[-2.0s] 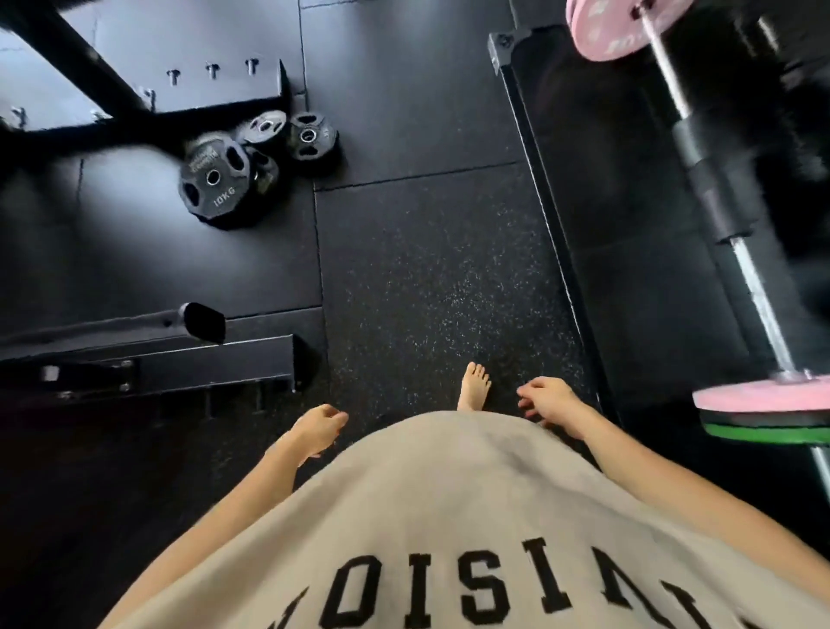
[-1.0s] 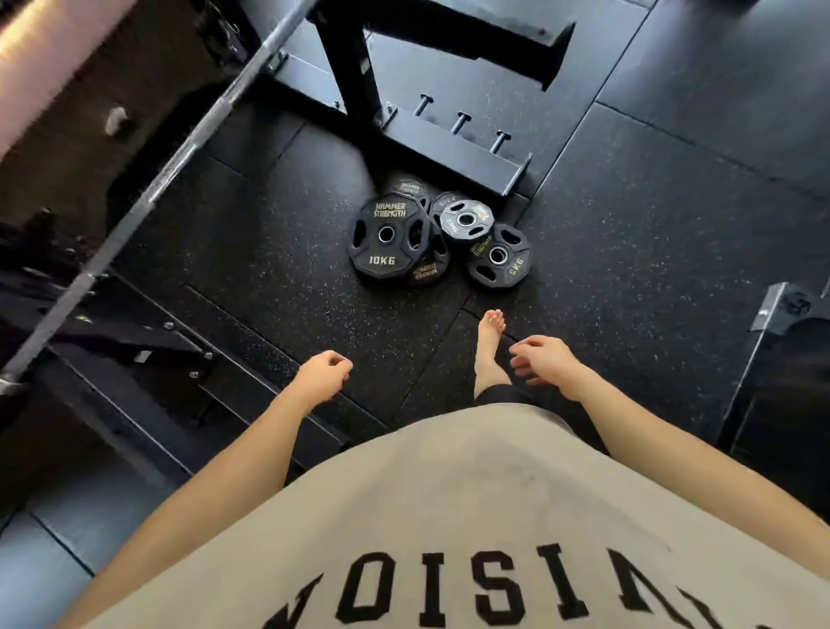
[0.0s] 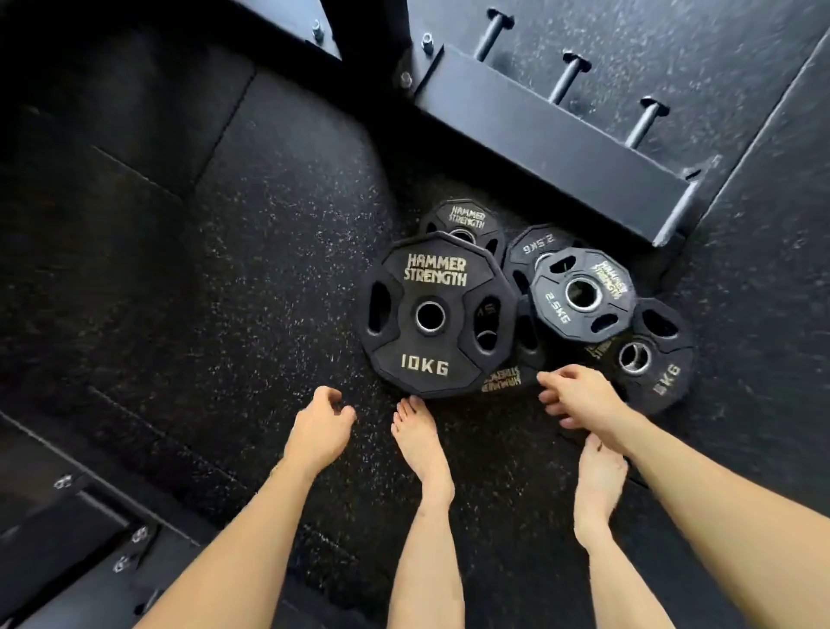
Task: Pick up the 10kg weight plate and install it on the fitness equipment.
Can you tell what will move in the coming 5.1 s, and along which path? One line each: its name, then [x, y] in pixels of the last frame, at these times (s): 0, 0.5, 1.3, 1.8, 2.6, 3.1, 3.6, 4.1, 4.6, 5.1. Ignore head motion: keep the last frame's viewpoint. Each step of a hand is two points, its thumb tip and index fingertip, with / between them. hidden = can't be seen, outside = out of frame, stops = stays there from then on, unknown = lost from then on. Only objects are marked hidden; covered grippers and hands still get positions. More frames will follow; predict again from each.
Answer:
black 10kg Hammer Strength weight plate: [431, 316] [431, 316] [437, 336] [442, 374] hidden hidden hidden hidden hidden hidden
left hand: [350, 393]/[340, 386] [384, 305]/[358, 295] [379, 343]/[367, 339] [362, 399]/[358, 389] unknown
right hand: [531, 362]/[536, 376] [493, 312]/[516, 319] [497, 332]/[500, 327] [524, 364]/[532, 356] unknown

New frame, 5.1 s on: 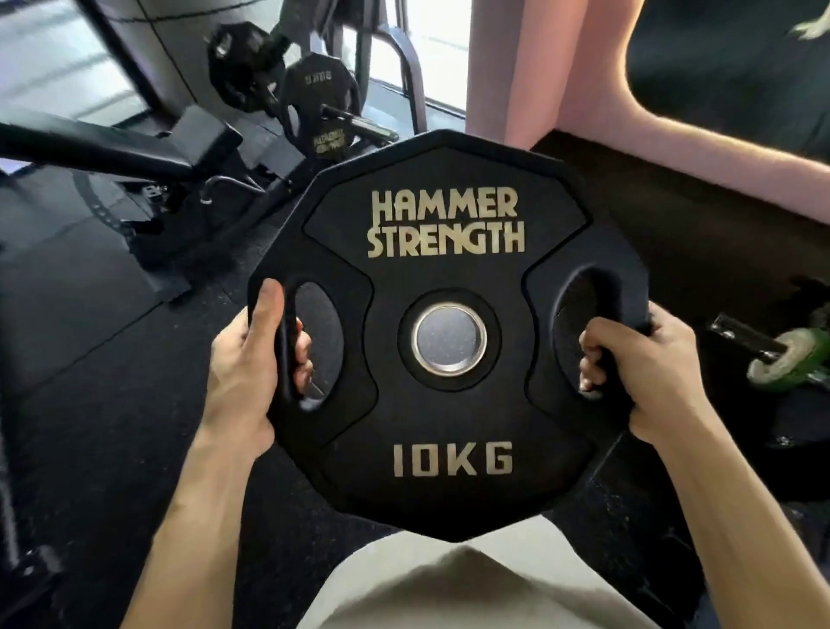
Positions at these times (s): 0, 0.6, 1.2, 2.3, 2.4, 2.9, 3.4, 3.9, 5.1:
black 10kg Hammer Strength weight plate: [449, 338] [487, 7] outside outside outside outside outside outside outside
left hand: [277, 273]/[293, 325] [406, 17]/[411, 56] outside outside outside outside outside outside outside
right hand: [584, 341]/[605, 338] [569, 93]/[579, 81] [594, 5]/outside outside outside outside outside outside outside

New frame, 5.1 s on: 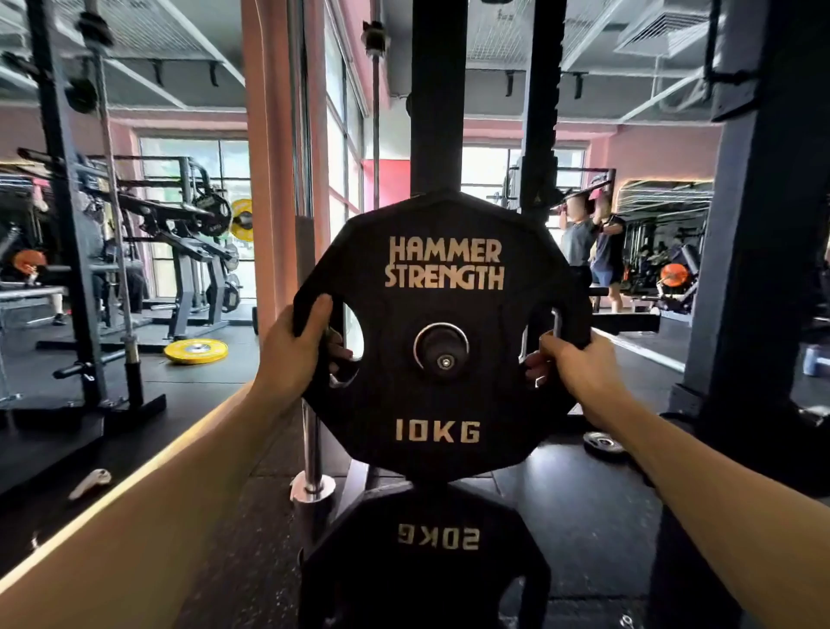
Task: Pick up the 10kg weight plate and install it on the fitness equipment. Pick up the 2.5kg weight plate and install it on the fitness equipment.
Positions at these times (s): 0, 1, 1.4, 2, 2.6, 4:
black 10kg Hammer Strength weight plate: [441, 346] [437, 335] [437, 334] [468, 163] [468, 163] hidden
left hand: [328, 295]/[329, 323] [343, 329]/[323, 309] [347, 400]/[320, 368] outside unknown
right hand: [542, 342]/[539, 345] [526, 342]/[529, 339] [520, 403]/[535, 393] outside unknown

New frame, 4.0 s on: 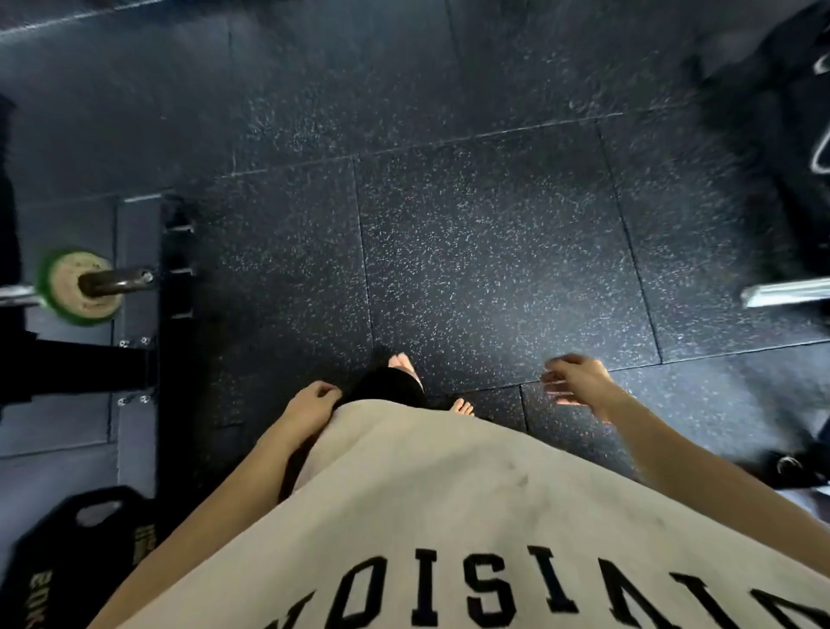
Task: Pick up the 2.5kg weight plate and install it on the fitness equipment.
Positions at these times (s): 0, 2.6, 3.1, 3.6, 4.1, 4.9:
right hand: [550, 366]/[544, 369] outside outside outside outside outside

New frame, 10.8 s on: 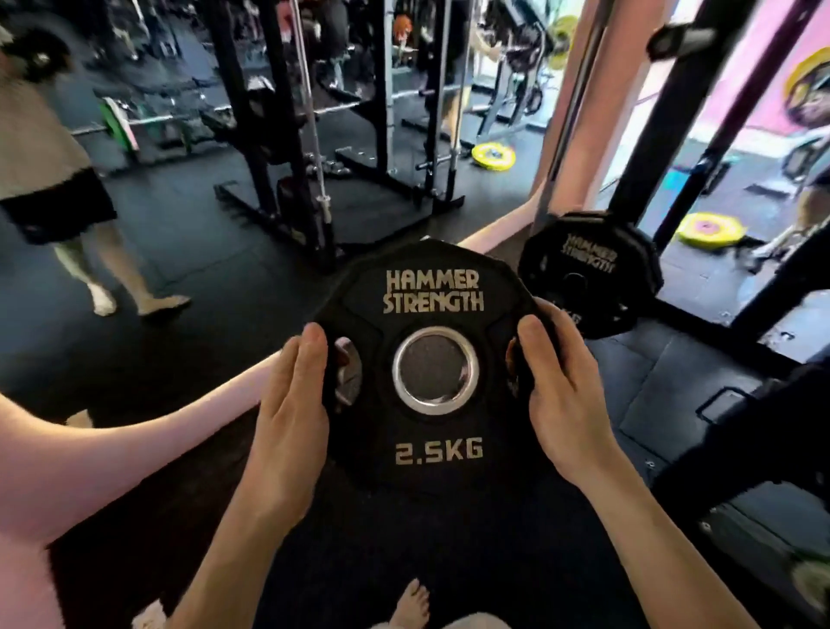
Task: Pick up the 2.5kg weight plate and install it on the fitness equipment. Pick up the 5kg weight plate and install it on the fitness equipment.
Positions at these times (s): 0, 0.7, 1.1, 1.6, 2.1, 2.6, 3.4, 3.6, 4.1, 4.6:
small black 2.5kg Hammer Strength weight plate: [436, 370] outside outside outside outside outside outside outside hidden hidden
left hand: [330, 310]/[366, 314] outside/[528, 6] outside outside outside outside outside outside [550, 123]/[553, 125] [491, 333]/[488, 337]
right hand: [529, 316]/[510, 297] outside outside outside outside outside outside outside [658, 156]/[642, 164] [575, 414]/[555, 419]

